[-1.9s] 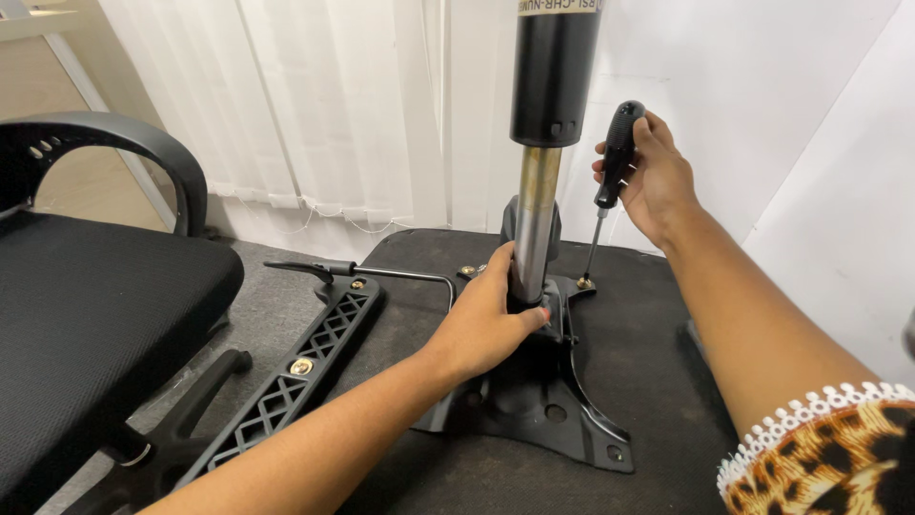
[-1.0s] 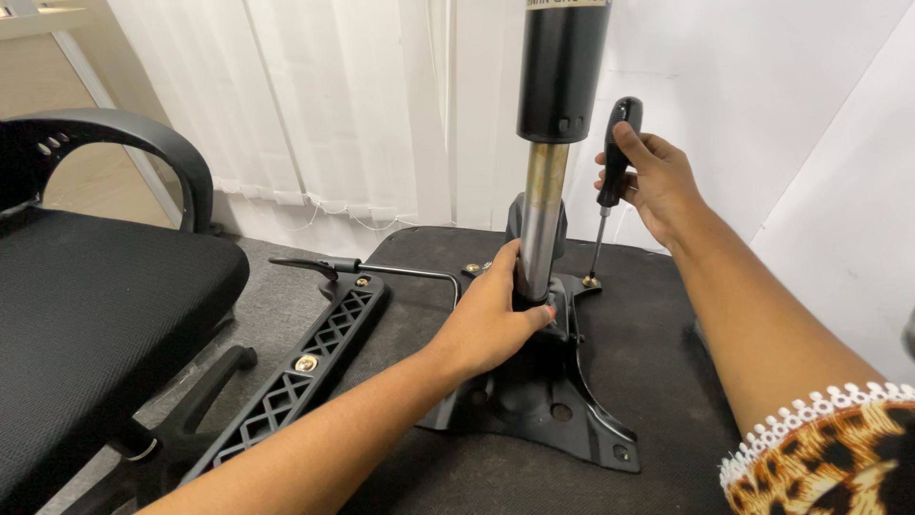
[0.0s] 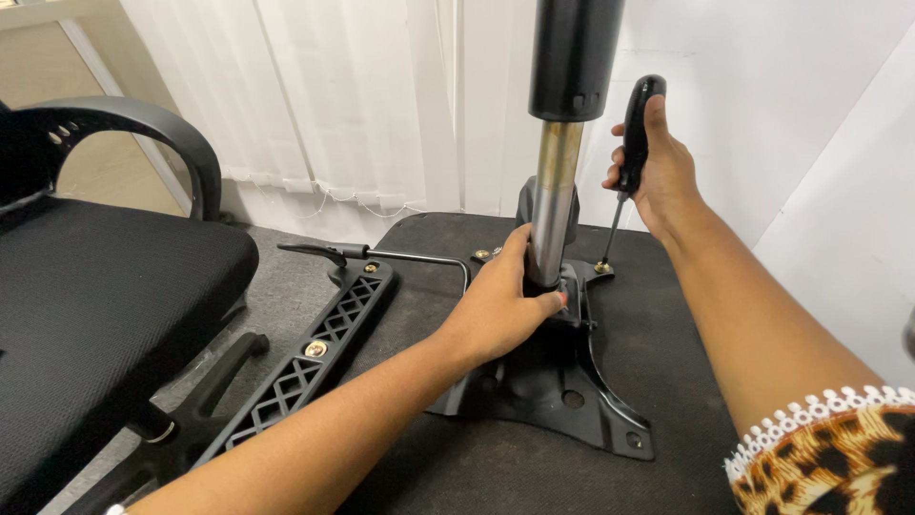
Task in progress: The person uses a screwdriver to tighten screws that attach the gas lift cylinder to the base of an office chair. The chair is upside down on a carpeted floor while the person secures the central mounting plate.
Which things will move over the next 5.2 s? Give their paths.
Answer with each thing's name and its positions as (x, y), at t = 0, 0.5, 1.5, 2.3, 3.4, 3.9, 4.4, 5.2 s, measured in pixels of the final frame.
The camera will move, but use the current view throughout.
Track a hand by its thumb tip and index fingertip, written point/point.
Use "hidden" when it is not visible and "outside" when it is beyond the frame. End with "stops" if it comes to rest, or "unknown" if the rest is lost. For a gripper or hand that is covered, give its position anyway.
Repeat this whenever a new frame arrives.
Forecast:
black-handled screwdriver: (632, 166) (643, 166) (637, 167) (638, 167) (625, 169) (606, 170) (633, 168) (625, 165)
right hand: (661, 100)/(618, 138) (709, 96)/(638, 131) (632, 115)/(672, 86) (628, 112)/(668, 87) (615, 115)/(657, 82) (605, 124)/(616, 76) (634, 107)/(665, 84) (598, 123)/(650, 82)

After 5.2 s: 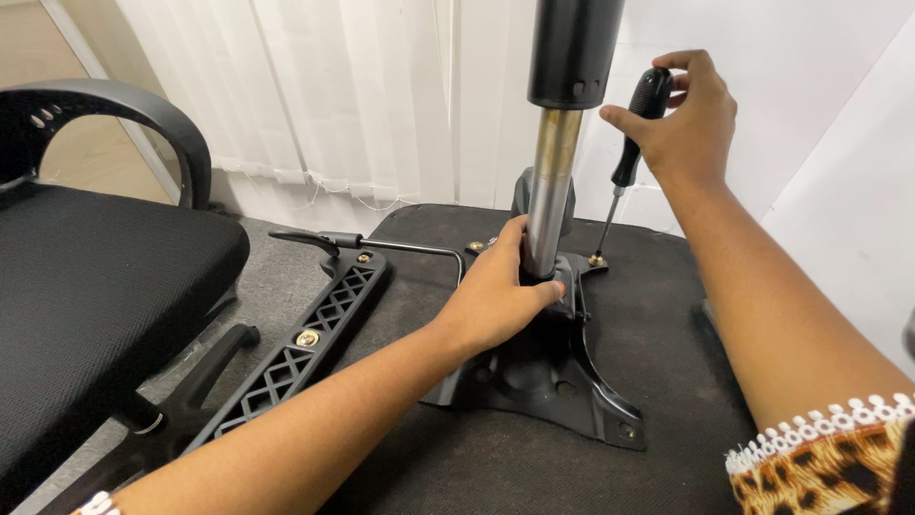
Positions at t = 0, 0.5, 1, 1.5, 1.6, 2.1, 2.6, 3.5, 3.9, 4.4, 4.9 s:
left hand: (559, 289)/(528, 220) (559, 289)/(525, 218) (560, 288)/(525, 217) (560, 290)/(525, 218) (559, 289)/(526, 218) (559, 290)/(526, 220) (562, 291)/(532, 220) (561, 292)/(530, 222) (559, 292)/(529, 223) (526, 290)/(537, 225) (548, 201)/(548, 227)
right hand: (603, 114)/(657, 73) (631, 114)/(638, 69) (633, 98)/(658, 76) (653, 94)/(653, 67) (632, 93)/(647, 73) (645, 94)/(654, 63) (620, 90)/(666, 73) (637, 96)/(664, 97) (632, 104)/(642, 96) (654, 103)/(671, 67) (629, 115)/(664, 72)

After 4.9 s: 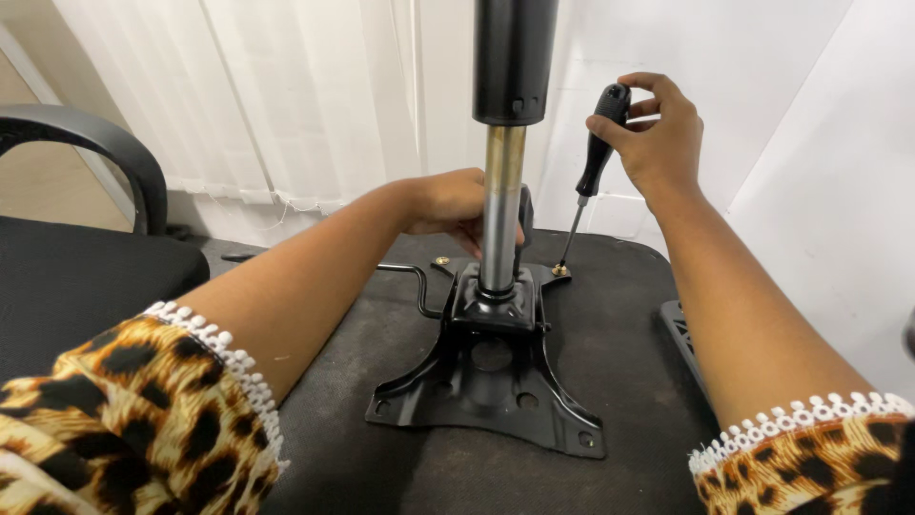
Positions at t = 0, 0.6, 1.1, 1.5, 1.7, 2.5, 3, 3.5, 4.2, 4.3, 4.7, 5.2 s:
left hand: (515, 212)/(516, 237) (603, 144)/(588, 113) (610, 119)/(610, 101) (613, 134)/(596, 102) (611, 135)/(594, 103) (610, 146)/(599, 126) (605, 139)/(599, 79) (602, 116)/(583, 89) (592, 127)/(606, 112) (600, 128)/(600, 110) (602, 148)/(581, 110) (597, 137)/(597, 71)
right hand: (591, 126)/(622, 85) (598, 121)/(622, 68) (613, 93)/(611, 68) (601, 92)/(607, 70) (572, 124)/(606, 70) (610, 255)/(648, 242) (610, 260)/(661, 252) (610, 260)/(659, 254) stops

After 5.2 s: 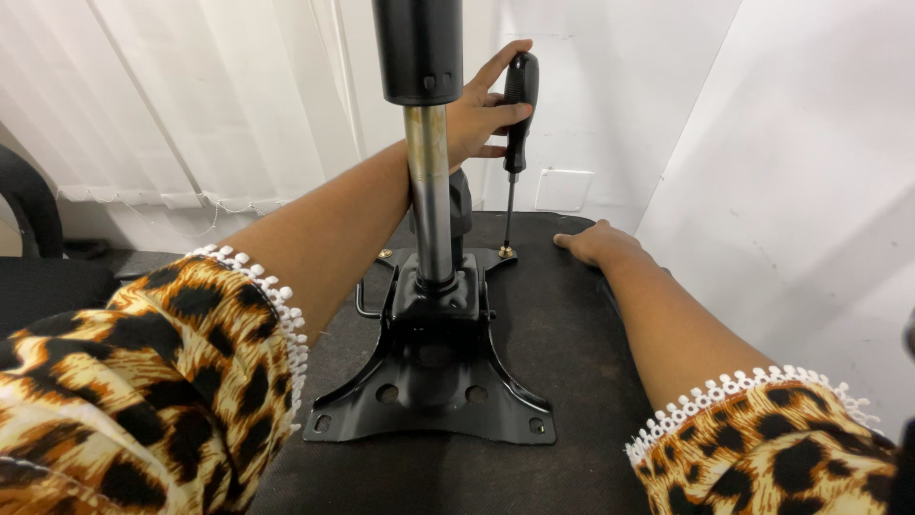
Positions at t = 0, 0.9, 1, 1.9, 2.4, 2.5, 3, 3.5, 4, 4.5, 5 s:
left hand: (526, 115)/(519, 45) (523, 140)/(520, 44) (524, 140)/(519, 44) (534, 116)/(525, 48) (533, 117)/(511, 46) (530, 115)/(514, 50) (528, 106)/(509, 47) (530, 108)/(503, 52) (525, 122)/(507, 48) (535, 127)/(514, 53) (531, 118)/(515, 56)
right hand: (556, 240)/(600, 233) (559, 239)/(605, 230) (560, 238)/(607, 231) (559, 239)/(604, 232) (560, 240)/(605, 231) (560, 239)/(605, 232) (557, 242)/(594, 230) (532, 165)/(537, 170) (495, 182)/(527, 162) (496, 151)/(535, 125) (506, 148)/(521, 113)

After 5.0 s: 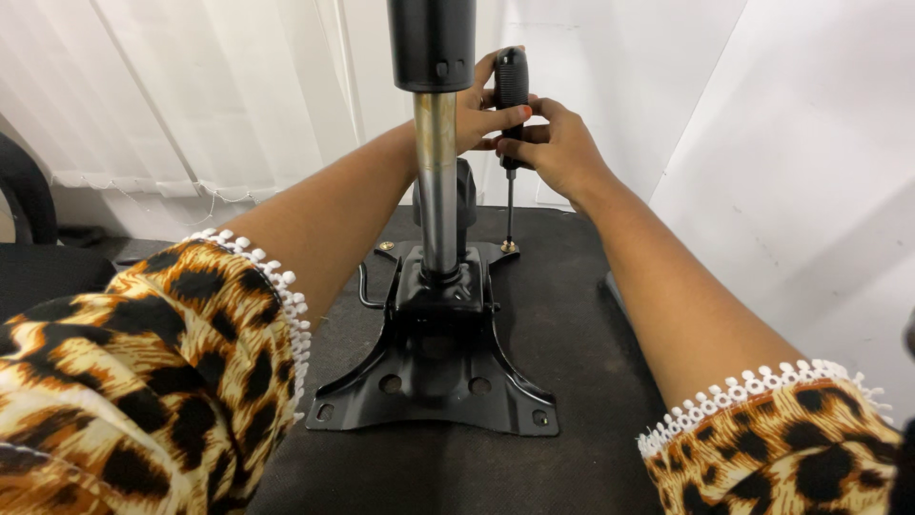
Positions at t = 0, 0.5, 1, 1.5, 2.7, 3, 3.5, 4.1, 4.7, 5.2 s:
black-handled screwdriver: (510, 140) (518, 143) (526, 143) (531, 143) (512, 138) (502, 141) (525, 151) (529, 155) (505, 148) (527, 141)
left hand: (531, 111)/(516, 48) (531, 125)/(509, 84) (466, 169)/(431, 169) (410, 182)/(407, 179) (389, 164)/(452, 228) (390, 160)/(454, 227) (398, 167)/(452, 213) (405, 173)/(448, 205) stops
right hand: (505, 141)/(521, 107) (506, 147)/(536, 105) (518, 145)/(547, 35) (525, 103)/(550, 45) (509, 69)/(531, 41) (482, 67)/(514, 42) (540, 87)/(553, 43) (521, 108)/(552, 65) (499, 98)/(502, 47) (526, 89)/(532, 48)

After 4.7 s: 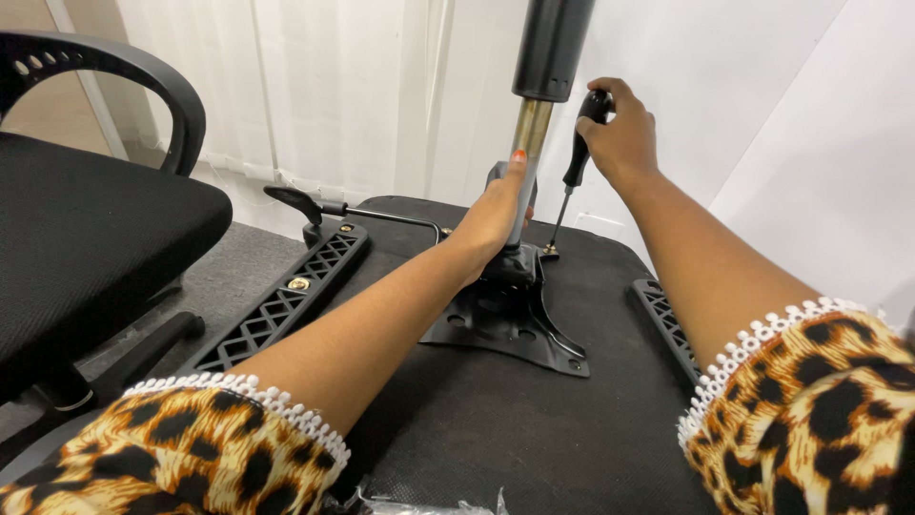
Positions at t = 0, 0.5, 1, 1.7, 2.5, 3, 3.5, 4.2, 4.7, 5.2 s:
black-handled screwdriver: (576, 164) (591, 166) (592, 164) (596, 168) (570, 160) (587, 165) (576, 165) (578, 167) (591, 172) (570, 165)
right hand: (582, 125)/(591, 90) (600, 125)/(610, 98) (586, 112)/(614, 95) (600, 106)/(629, 118) (575, 97)/(564, 93) (588, 136)/(631, 91) (576, 139)/(601, 94) (587, 132)/(607, 92) (600, 131)/(624, 110) (573, 127)/(578, 96)

